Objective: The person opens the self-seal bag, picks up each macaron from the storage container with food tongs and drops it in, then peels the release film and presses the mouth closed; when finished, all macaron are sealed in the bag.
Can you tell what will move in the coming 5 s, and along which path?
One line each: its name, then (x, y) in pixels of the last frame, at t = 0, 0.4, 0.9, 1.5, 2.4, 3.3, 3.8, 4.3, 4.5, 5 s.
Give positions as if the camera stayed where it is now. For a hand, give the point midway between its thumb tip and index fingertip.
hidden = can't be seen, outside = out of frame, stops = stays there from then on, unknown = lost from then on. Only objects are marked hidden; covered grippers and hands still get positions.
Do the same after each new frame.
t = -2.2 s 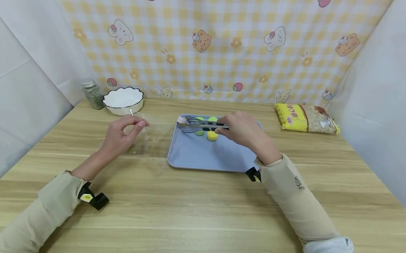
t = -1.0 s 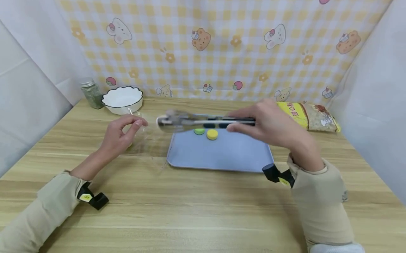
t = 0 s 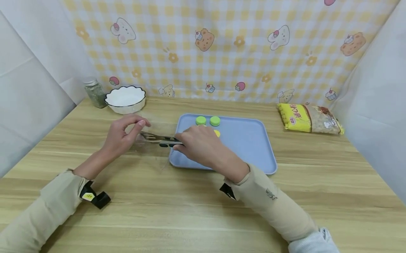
metal food tongs: (164, 140) (165, 138) (182, 142) (204, 134) (212, 130) (215, 130) (215, 131) (218, 125) stops
right hand: (177, 149) (179, 147) (195, 146) (217, 137) (225, 131) (228, 130) (226, 132) (231, 126) stops

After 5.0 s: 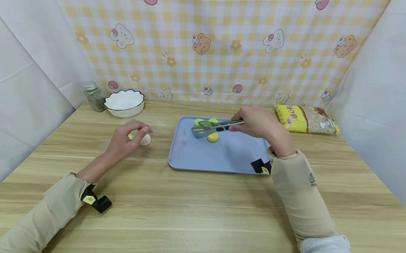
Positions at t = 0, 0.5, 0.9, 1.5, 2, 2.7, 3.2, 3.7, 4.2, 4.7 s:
metal food tongs: (218, 126) (220, 116) (198, 132) (194, 141) (190, 143) (190, 139) (189, 139) (187, 138) (203, 130) (220, 132)
green macaron: (200, 130) (197, 115) (174, 134) (171, 145) (165, 153) (160, 148) (160, 139) stops
right hand: (229, 127) (232, 118) (210, 133) (205, 141) (202, 143) (201, 142) (201, 143) (199, 141) (214, 131) (232, 130)

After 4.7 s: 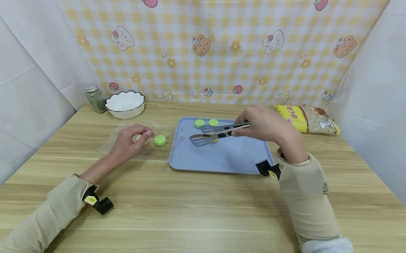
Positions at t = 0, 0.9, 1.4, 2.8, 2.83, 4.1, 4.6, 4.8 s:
metal food tongs: (220, 132) (234, 128) (235, 130) (184, 137) (183, 137) (165, 136) (197, 126) (223, 118)
yellow macaron: (214, 138) (215, 136) (216, 135) (161, 140) (160, 140) hidden hidden hidden
left hand: (148, 134) (148, 134) (148, 133) (145, 129) (145, 129) (142, 127) stops
right hand: (232, 131) (245, 129) (246, 130) (194, 137) (192, 137) (170, 138) (210, 124) (236, 118)

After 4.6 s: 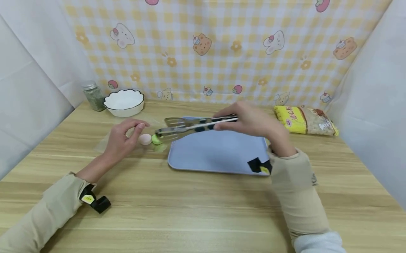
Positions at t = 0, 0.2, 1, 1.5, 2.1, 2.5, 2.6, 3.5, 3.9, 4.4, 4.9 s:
metal food tongs: (198, 126) (224, 118) (235, 120) (235, 118) (234, 114) (228, 116) (225, 118) (201, 131) (188, 136) (174, 138) (166, 139)
green macaron: (214, 124) (214, 124) (214, 122) (215, 119) (210, 112) (202, 115) (198, 117) (174, 133) (161, 140) (148, 141) (144, 144)
right hand: (211, 124) (236, 118) (246, 120) (245, 119) (246, 114) (240, 116) (237, 119) (213, 132) (200, 137) (185, 139) (174, 140)

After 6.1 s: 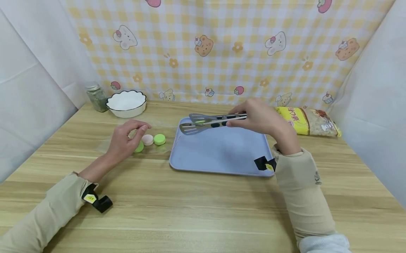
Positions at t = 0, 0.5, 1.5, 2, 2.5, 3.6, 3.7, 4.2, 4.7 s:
metal food tongs: (214, 122) (217, 120) (216, 121) (215, 119) (216, 112) (210, 121) (212, 120) (210, 126) (207, 130)
green macaron: (200, 123) (200, 123) (201, 121) (199, 120) (194, 111) (183, 123) (185, 121) (184, 130) (183, 133)
right hand: (225, 121) (227, 120) (224, 122) (223, 120) (228, 114) (224, 121) (226, 121) (224, 126) (220, 129)

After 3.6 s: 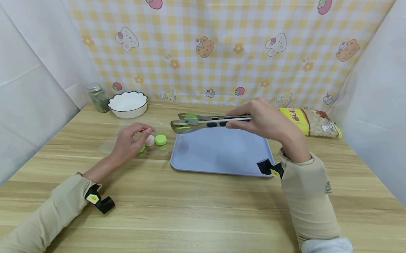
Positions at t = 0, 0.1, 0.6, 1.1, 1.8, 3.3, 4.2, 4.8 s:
metal food tongs: (211, 122) (212, 120) (211, 126) (208, 130) (205, 134) (184, 141) (194, 136) (194, 136)
green macaron: (184, 123) (186, 122) (185, 130) (184, 133) (183, 138) (166, 150) stops
left hand: (148, 131) (148, 131) (148, 130) (148, 130) (148, 130) (149, 131) (149, 133) (156, 135)
right hand: (225, 122) (227, 121) (224, 126) (220, 129) (216, 134) (193, 142) (204, 136) (204, 137)

